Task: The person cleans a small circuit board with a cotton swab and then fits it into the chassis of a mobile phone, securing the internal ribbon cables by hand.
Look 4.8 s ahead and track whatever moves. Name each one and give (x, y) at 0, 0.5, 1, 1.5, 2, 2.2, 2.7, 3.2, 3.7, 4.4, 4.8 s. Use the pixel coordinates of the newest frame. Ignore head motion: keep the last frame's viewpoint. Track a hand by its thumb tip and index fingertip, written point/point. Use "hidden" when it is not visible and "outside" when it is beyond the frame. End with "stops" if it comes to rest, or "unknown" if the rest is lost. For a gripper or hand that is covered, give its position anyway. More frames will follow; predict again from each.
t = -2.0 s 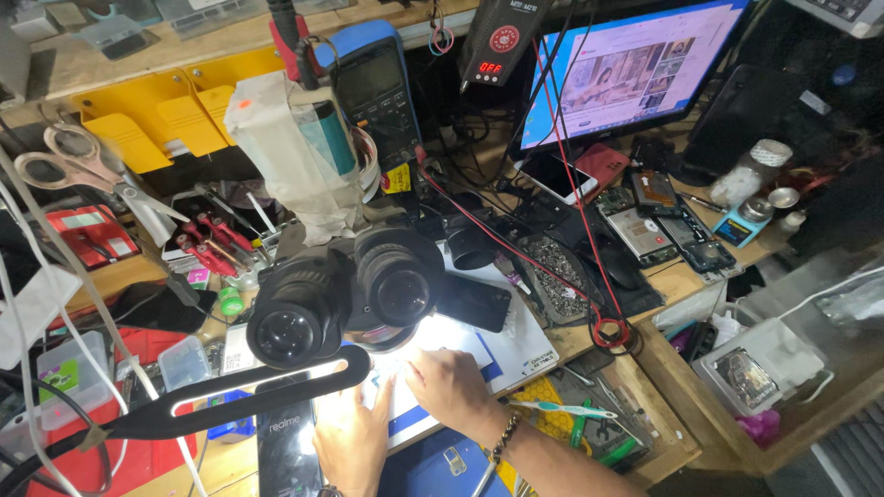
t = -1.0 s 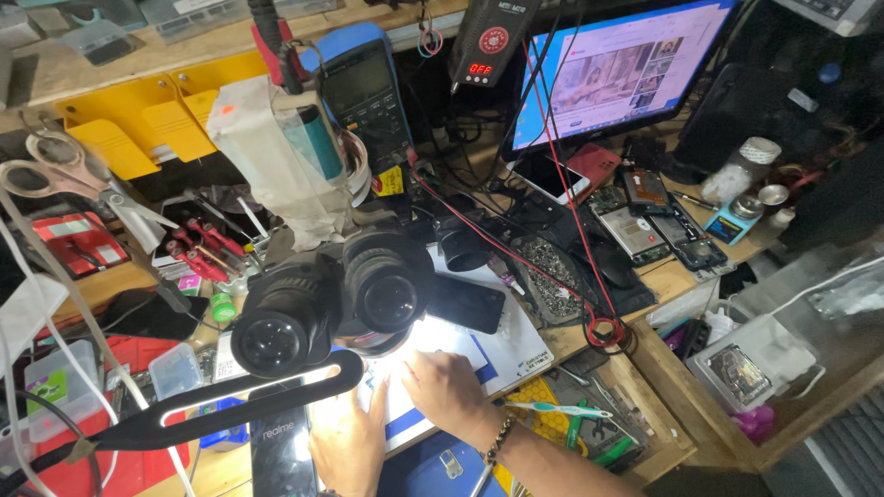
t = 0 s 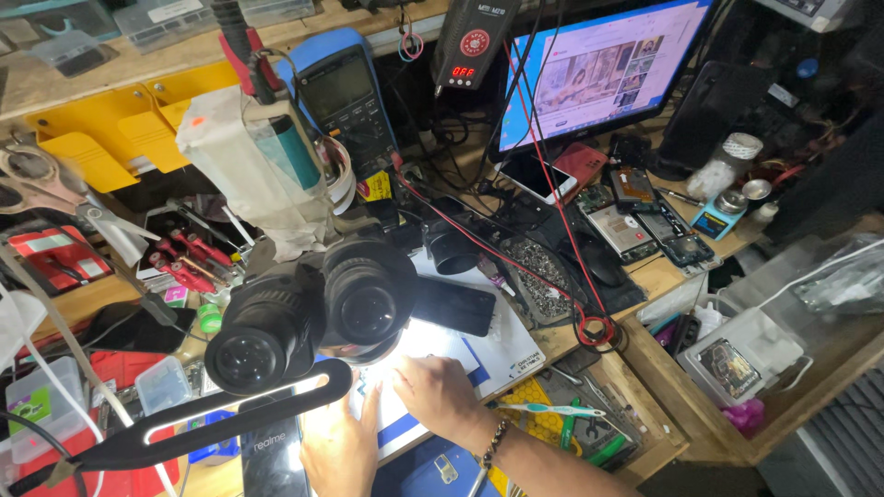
small blue-green circuit board: (369, 378) (369, 379) (371, 375) (351, 365) (345, 378) (345, 377) (346, 383) (339, 426) (327, 453) stops
white and teal toothbrush: (552, 409) (552, 409) (552, 409) (552, 409) (503, 403) (537, 390) (767, 188) (746, 192) (497, 395) (418, 421) (412, 419)
left hand: (378, 388)/(350, 373) (379, 389)/(351, 374) (376, 384)/(349, 370) (359, 377)/(331, 360) (357, 389)/(325, 372) (357, 389)/(332, 388) (360, 404)/(327, 374) (356, 449)/(319, 410) (346, 476)/(309, 438) stops
right hand: (392, 374)/(403, 376) (392, 377)/(403, 377) (401, 370)/(406, 371) (453, 492)/(451, 483) (516, 415)/(507, 402) (557, 395)/(550, 381) (785, 205)/(775, 195) (722, 239)/(713, 228) (494, 421)/(479, 403) (414, 438)/(383, 427) (417, 442)/(384, 431)

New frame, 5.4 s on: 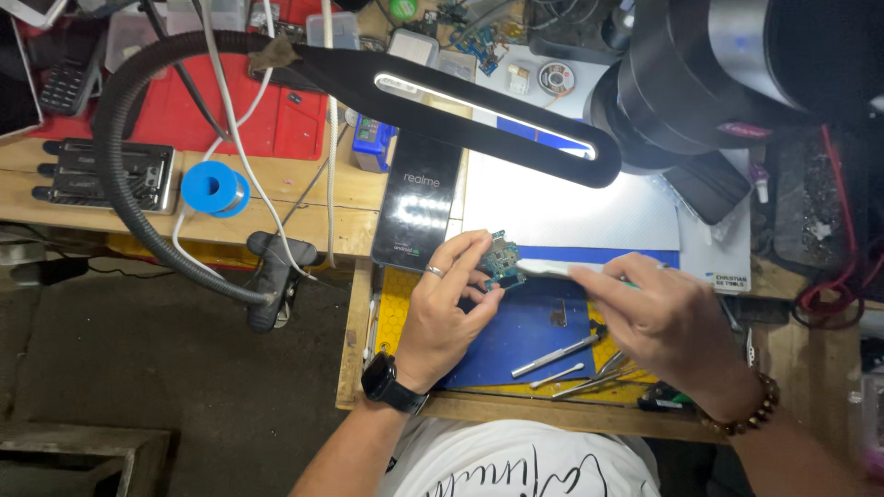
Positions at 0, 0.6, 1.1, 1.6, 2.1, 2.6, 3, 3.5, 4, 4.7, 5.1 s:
small blue-green circuit board: (501, 261) (490, 260) (518, 246) (520, 248) (521, 249) (522, 250) (521, 247) (519, 249) stops
white and teal toothbrush: (591, 275) (598, 283) (595, 280) (586, 290) (584, 299) (586, 301) (586, 293) (594, 291) (575, 306) stops
left hand: (499, 294)/(493, 238) (488, 290)/(481, 230) (511, 260)/(514, 204) (511, 263)/(520, 211) (512, 263)/(519, 210) (512, 264)/(519, 211) (512, 262)/(518, 210) (511, 261)/(516, 211) (510, 262)/(515, 210) stops

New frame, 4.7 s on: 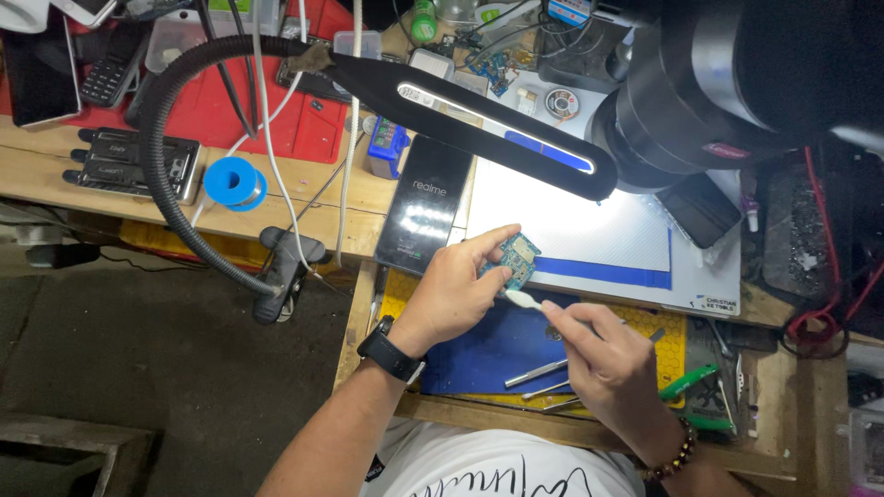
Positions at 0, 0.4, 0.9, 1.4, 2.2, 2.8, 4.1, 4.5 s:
white and teal toothbrush: (566, 319) (570, 318) (579, 308) (581, 304) (569, 314) (577, 303) (576, 317) (568, 328)
right hand: (571, 321)/(555, 296) (576, 318)/(561, 294) (575, 321)/(560, 296) (571, 318)/(563, 293) (565, 329)/(551, 300) (571, 322)/(556, 299) (566, 337)/(551, 311) (562, 336)/(549, 312)

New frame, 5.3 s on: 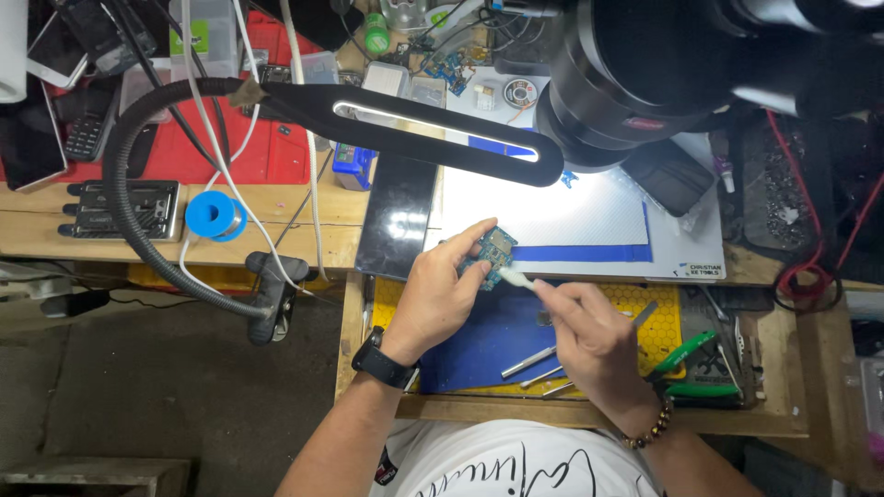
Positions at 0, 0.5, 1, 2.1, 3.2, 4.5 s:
white and teal toothbrush: (552, 297) (554, 291) (558, 286) (553, 296) (544, 313) (553, 303)
left hand: (487, 265)/(493, 216) (487, 266)/(494, 215) (487, 266)/(494, 217) (491, 275)/(485, 226) (493, 298)/(488, 239) (491, 292)/(492, 248)

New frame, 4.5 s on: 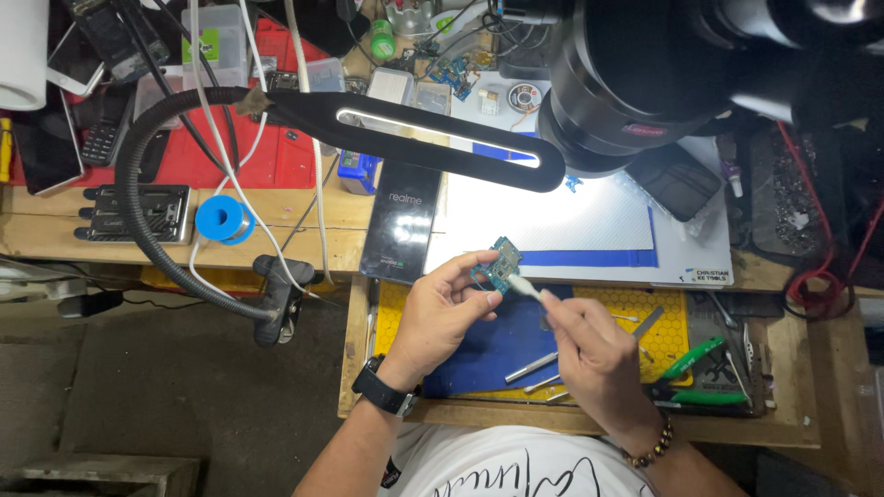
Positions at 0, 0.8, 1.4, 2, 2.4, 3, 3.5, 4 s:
small blue-green circuit board: (499, 265) (499, 263) (498, 265) (501, 267) (503, 268) (509, 285) (508, 296) (485, 305)
white and teal toothbrush: (558, 308) (563, 304) (557, 310) (576, 290) (568, 307) (608, 310) (599, 300) (591, 295)
left hand: (496, 297)/(497, 253) (496, 294)/(496, 255) (497, 294)/(496, 256) (496, 299)/(497, 258) (495, 300)/(498, 262) (499, 320)/(494, 271) (484, 312)/(481, 294) (459, 327)/(455, 313)
right hand: (557, 318)/(545, 291) (557, 315)/(549, 289) (566, 317)/(549, 291) (573, 308)/(559, 283) (579, 316)/(561, 290) (590, 322)/(589, 309) (654, 319)/(660, 299) outside

